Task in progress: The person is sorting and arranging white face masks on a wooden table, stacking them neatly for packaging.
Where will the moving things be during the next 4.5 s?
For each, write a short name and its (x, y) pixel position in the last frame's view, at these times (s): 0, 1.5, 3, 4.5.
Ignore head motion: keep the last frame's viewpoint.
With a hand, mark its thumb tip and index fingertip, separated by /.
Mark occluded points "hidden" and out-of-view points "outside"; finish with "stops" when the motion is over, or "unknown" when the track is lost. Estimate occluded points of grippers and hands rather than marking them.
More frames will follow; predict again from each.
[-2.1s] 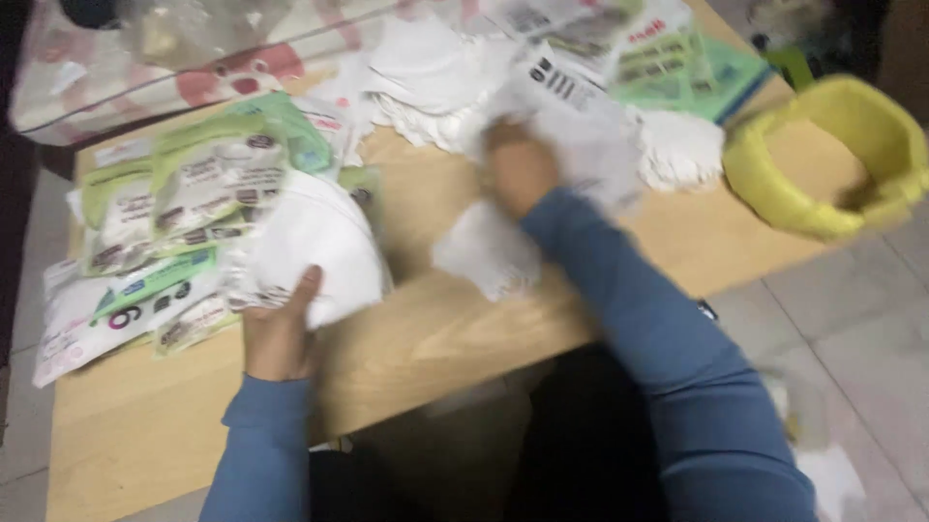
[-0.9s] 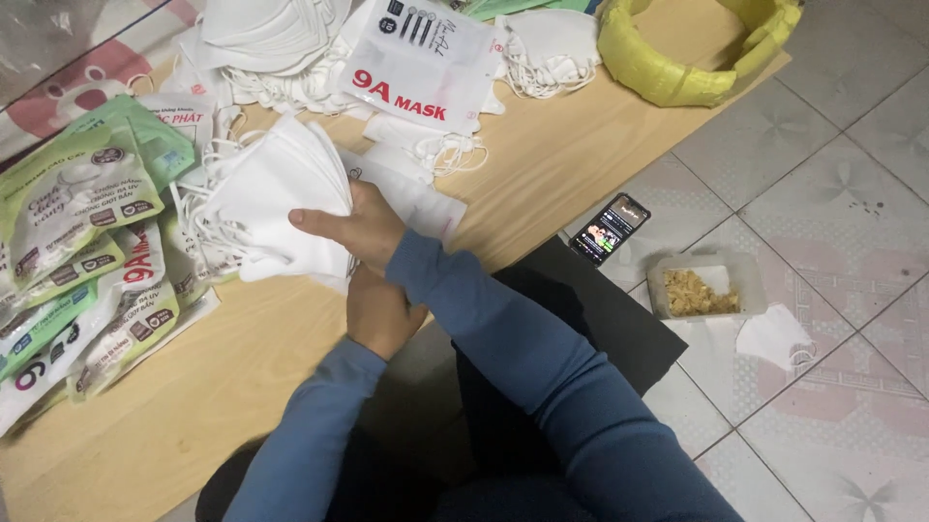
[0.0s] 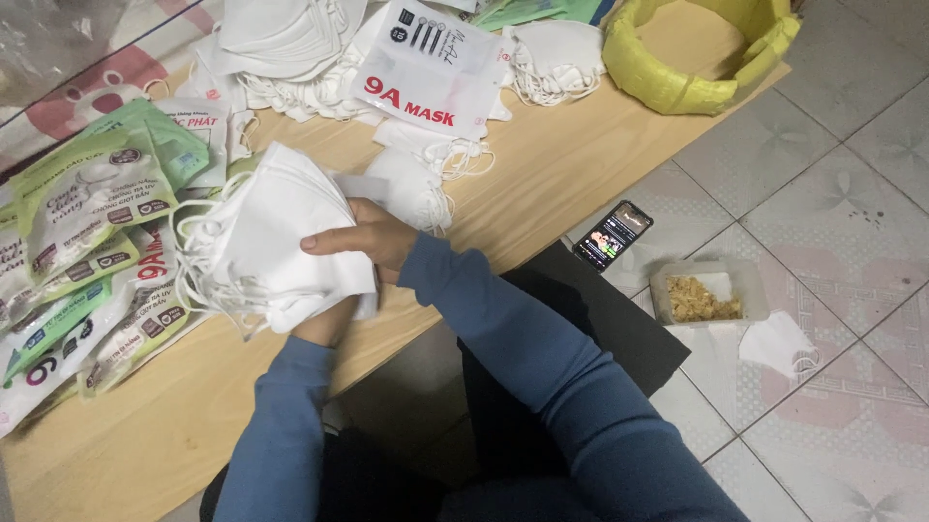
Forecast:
stack of white masks: (283, 239) (283, 236) (307, 247) hidden
white mask bag with purple 9A print: (356, 218) (300, 305) (310, 257) (270, 182)
stack of white masks: (411, 188) (411, 188) (411, 188) (399, 205)
left hand: (360, 264)/(356, 270) (281, 265)/(265, 261) (381, 300)/(357, 291) (341, 266)/(341, 256)
right hand: (301, 246)/(285, 228) (302, 244)/(292, 220) (351, 228)/(348, 207) (417, 173)/(417, 160)

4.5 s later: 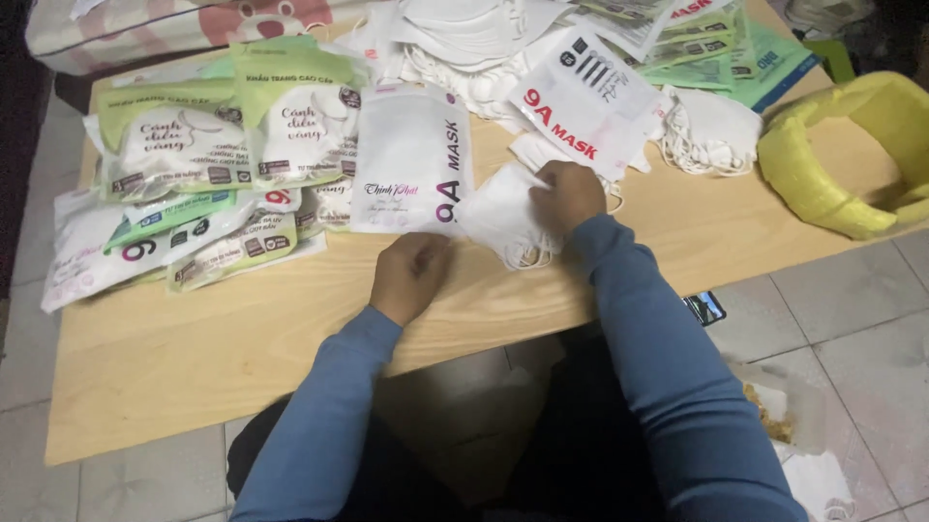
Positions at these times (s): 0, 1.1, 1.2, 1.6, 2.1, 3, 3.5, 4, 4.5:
stack of white masks: (508, 213) (421, 254) (422, 254) (438, 261) (425, 259) (408, 256) (410, 265) (432, 276) (423, 266)
single white mask: hidden (507, 195) (503, 195) (447, 240) hidden hidden hidden hidden hidden
single white mask: hidden hidden hidden hidden hidden (497, 215) (521, 166) (450, 241) hidden
left hand: (446, 250)/(447, 241) (396, 231)/(400, 210) (395, 228)/(407, 218) (420, 230)/(421, 219) (397, 235)/(410, 217) (391, 234)/(385, 193) (393, 231)/(404, 222) (418, 232)/(418, 230) (399, 240)/(405, 206)
right hand: (535, 189)/(538, 178) (529, 179)/(536, 171) (524, 178)/(529, 173) (481, 204)/(482, 194) (525, 196)/(533, 184) (518, 204)/(536, 179) (545, 161)/(555, 160) (472, 228)/(470, 222) (528, 210)/(528, 198)

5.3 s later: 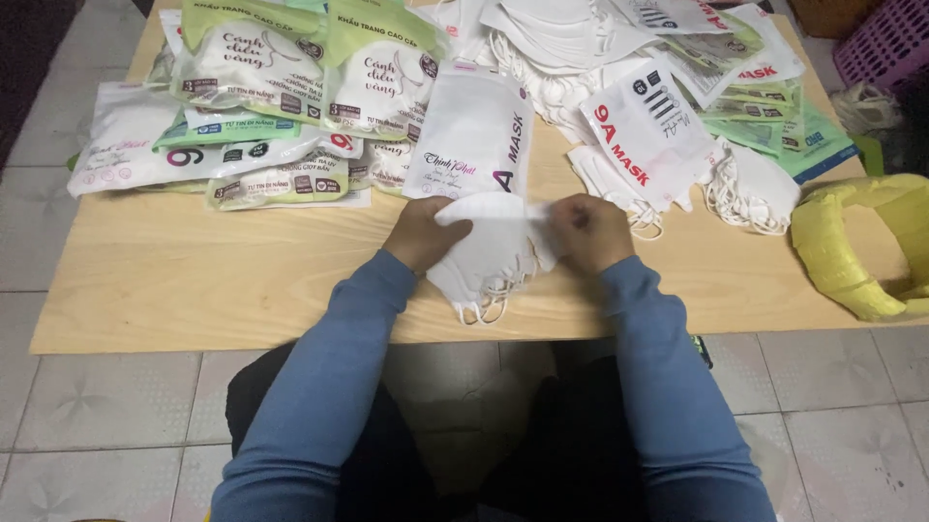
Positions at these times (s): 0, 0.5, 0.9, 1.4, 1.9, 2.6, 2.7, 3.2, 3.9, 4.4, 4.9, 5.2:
single white mask: hidden (549, 232) (506, 249) hidden hidden hidden hidden hidden hidden hidden hidden hidden
single white mask: hidden hidden hidden hidden hidden hidden (593, 167) (599, 172) (561, 214) (548, 209) (489, 242) hidden
left hand: (476, 222)/(473, 212) (458, 226)/(474, 216) (490, 208)/(481, 234) (469, 222)/(470, 191) (469, 231)/(479, 221) (460, 219)/(455, 210) (461, 222)/(459, 213) (469, 222)/(470, 191) (460, 228)/(470, 215) (465, 229)/(477, 217) (481, 204)/(474, 218) (469, 227)/(471, 224)
right hand: (554, 218)/(556, 209) (579, 234)/(580, 222) (526, 240)/(525, 225) (609, 193)/(616, 176) (620, 183)/(622, 180) (559, 185)/(561, 178) (588, 196)/(592, 188) (587, 191)/(593, 186) (567, 214)/(572, 215) (566, 223)/(567, 214) (509, 232)/(507, 227) (589, 194)/(587, 187)

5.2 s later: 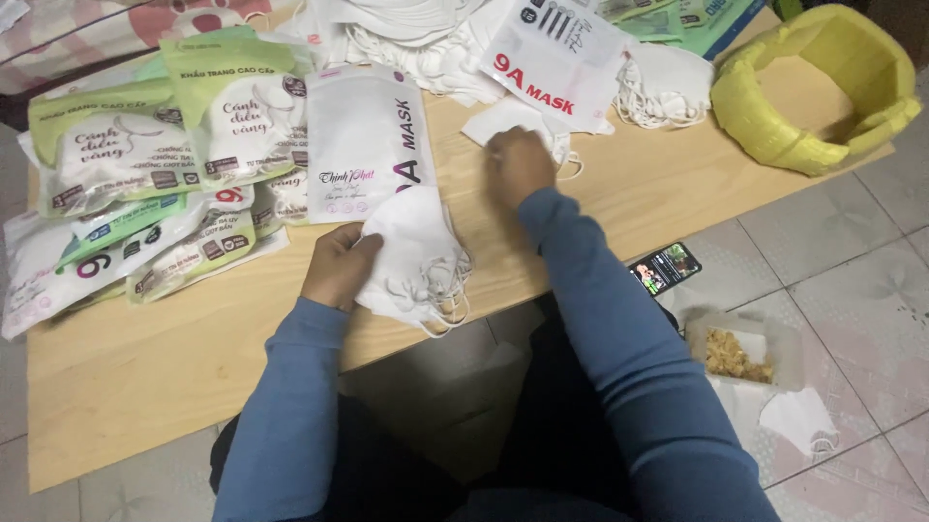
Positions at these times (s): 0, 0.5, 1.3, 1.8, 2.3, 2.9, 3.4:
stack of white masks: (412, 258) (412, 261) (406, 253) (411, 260) (403, 260) (386, 262) (390, 224)
single white mask: hidden hidden (492, 126) (490, 123) (396, 214) hidden hidden
left hand: (381, 236)/(385, 231) (371, 241)/(383, 219) (372, 233)/(360, 193) (372, 238)/(381, 222) (375, 236)/(375, 228) (366, 247)/(380, 214) (317, 202)/(370, 197)
right hand: (495, 155)/(492, 149) (502, 141)/(501, 134) (504, 147)/(505, 130) (501, 142)/(504, 136) (409, 232)/(405, 221) (386, 229)/(383, 193) (417, 252)/(419, 187)

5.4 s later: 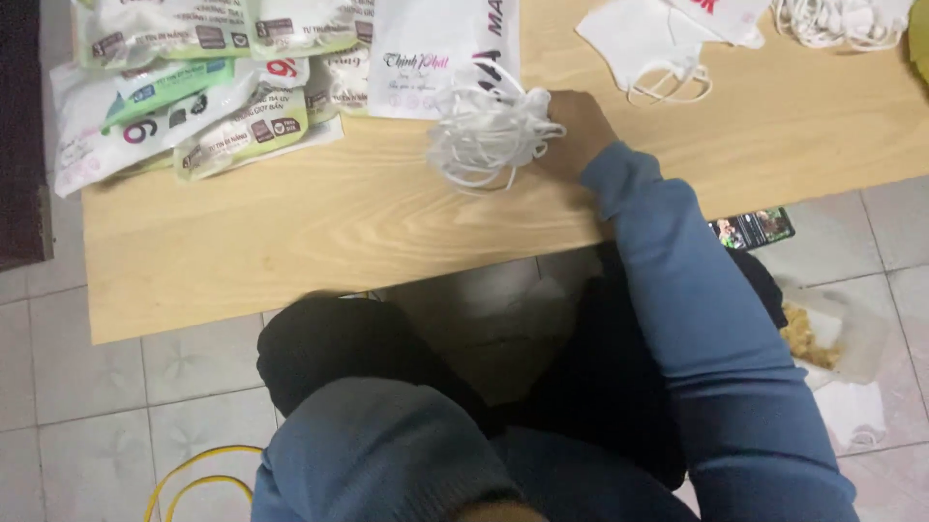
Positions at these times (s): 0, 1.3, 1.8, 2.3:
stack of white masks: (491, 130) (490, 144) (437, 126) (451, 137)
left hand: outside (514, 193)/(475, 76) (438, 91)/(429, 61) (432, 118)/(441, 92)
right hand: (517, 137)/(532, 140) (496, 167)/(492, 118) (526, 98)/(509, 68) (506, 124)/(502, 66)

